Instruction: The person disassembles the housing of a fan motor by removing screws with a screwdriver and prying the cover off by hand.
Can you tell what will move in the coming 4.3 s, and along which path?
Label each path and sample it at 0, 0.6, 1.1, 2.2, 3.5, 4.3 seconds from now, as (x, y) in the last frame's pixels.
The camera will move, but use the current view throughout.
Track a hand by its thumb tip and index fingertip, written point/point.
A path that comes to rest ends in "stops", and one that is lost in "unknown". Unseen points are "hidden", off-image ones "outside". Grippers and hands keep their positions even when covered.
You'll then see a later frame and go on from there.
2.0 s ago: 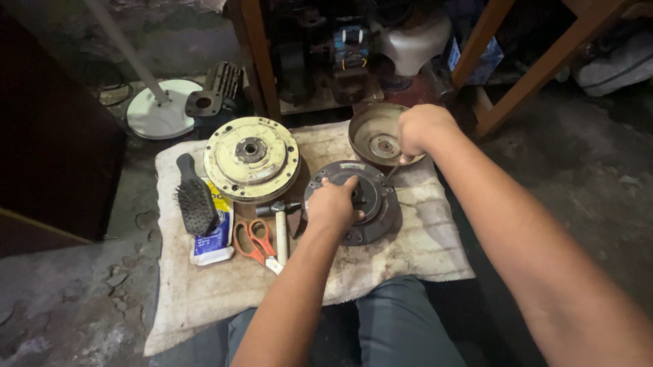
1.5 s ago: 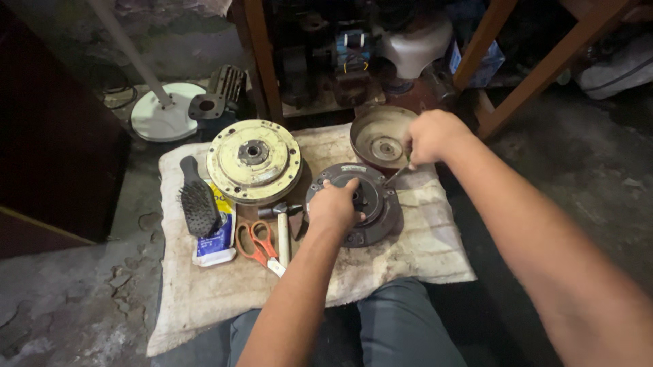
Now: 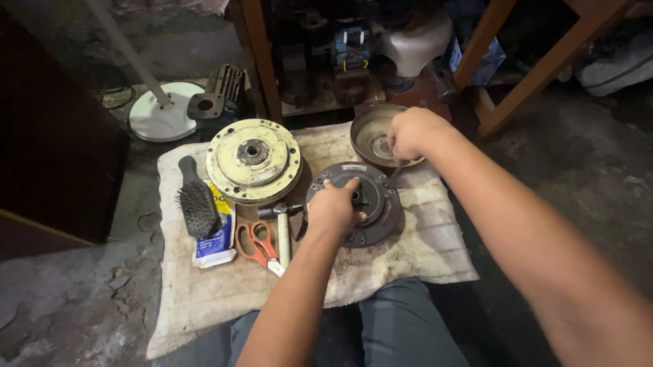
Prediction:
right hand: (401, 153)/(392, 147) (410, 149)/(405, 144) (407, 164)/(405, 152) (404, 157)/(400, 147) (406, 159)/(406, 144) (413, 157)/(413, 147)

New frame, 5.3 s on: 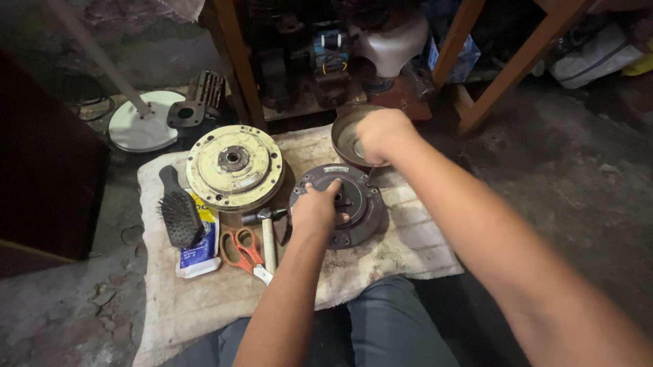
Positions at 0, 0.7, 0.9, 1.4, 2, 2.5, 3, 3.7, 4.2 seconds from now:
green-handled screwdriver: (373, 169) (382, 168) (376, 170) (374, 174) (374, 171) (386, 164) (379, 169) (408, 192) hidden
right hand: (379, 152)/(376, 148) (387, 165)/(389, 152) (389, 161)/(384, 152) (380, 164)/(382, 154) (385, 158)/(382, 153) (389, 154)/(394, 148) (391, 158)/(385, 153) (410, 197)/(409, 190) (364, 182)/(372, 179)

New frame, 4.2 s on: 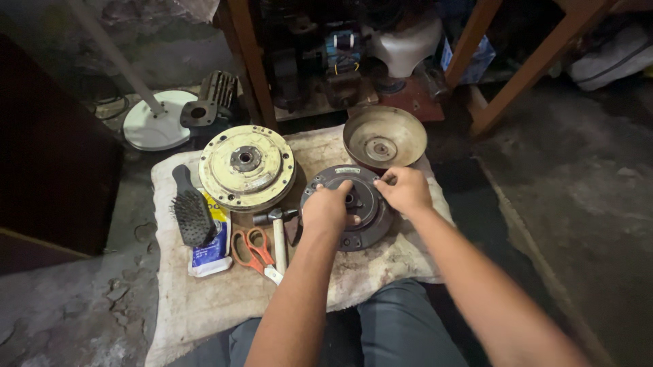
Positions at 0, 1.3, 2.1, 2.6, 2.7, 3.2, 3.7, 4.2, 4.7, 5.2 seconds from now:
left hand: (355, 224)/(348, 184) (364, 245)/(344, 179) stops

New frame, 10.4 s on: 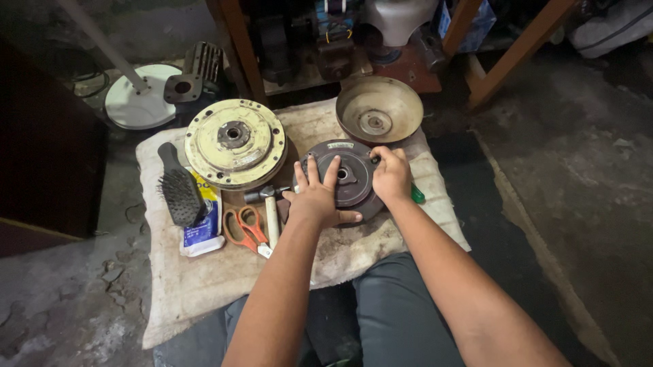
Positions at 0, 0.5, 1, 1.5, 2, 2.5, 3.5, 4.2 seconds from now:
left hand: (359, 226)/(336, 158) (359, 225)/(336, 157) (359, 226)/(337, 157) (359, 225)/(336, 158) (359, 225)/(336, 157) (358, 225)/(337, 157) (361, 215)/(336, 159) (360, 210)/(328, 152)

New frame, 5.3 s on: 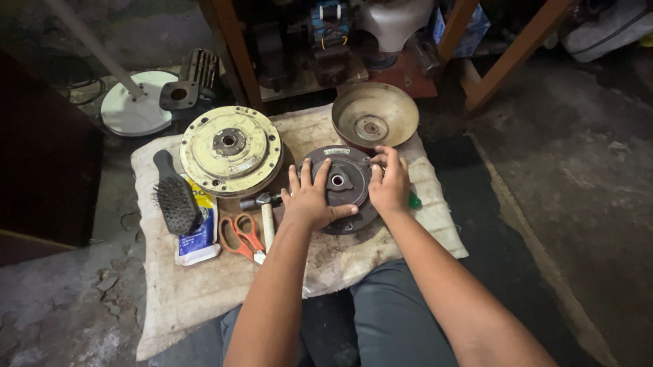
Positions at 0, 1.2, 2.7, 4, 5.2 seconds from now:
green-handled screwdriver: (411, 198) (411, 198) (411, 198) (411, 198) (401, 182)
long dark screw: (371, 162) (372, 158) (359, 165) (379, 109) (379, 109)
left hand: (356, 216)/(327, 159) (358, 218)/(329, 159) (357, 217)/(329, 158) (327, 221)/(310, 145) (336, 216)/(319, 170)
right hand: (377, 167)/(379, 150) (374, 162)/(373, 155) (362, 169)/(361, 164) (329, 207)/(354, 154) (408, 200)/(409, 177)

